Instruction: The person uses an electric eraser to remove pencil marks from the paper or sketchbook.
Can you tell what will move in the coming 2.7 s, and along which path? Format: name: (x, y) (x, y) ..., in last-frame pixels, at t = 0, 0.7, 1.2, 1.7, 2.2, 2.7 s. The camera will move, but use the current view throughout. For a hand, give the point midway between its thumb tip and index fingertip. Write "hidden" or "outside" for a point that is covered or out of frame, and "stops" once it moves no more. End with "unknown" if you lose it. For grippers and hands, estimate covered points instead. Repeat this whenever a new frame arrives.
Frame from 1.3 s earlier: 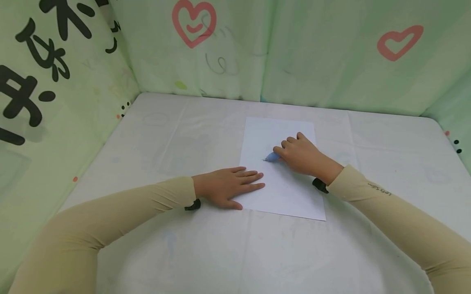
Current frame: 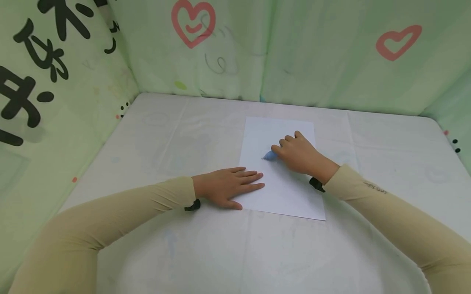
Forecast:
blue electric eraser: (272, 155) (268, 157) (270, 157) (270, 157) (279, 155) (300, 143)
right hand: (284, 153) (281, 154) (283, 154) (283, 154) (292, 152) (310, 146)

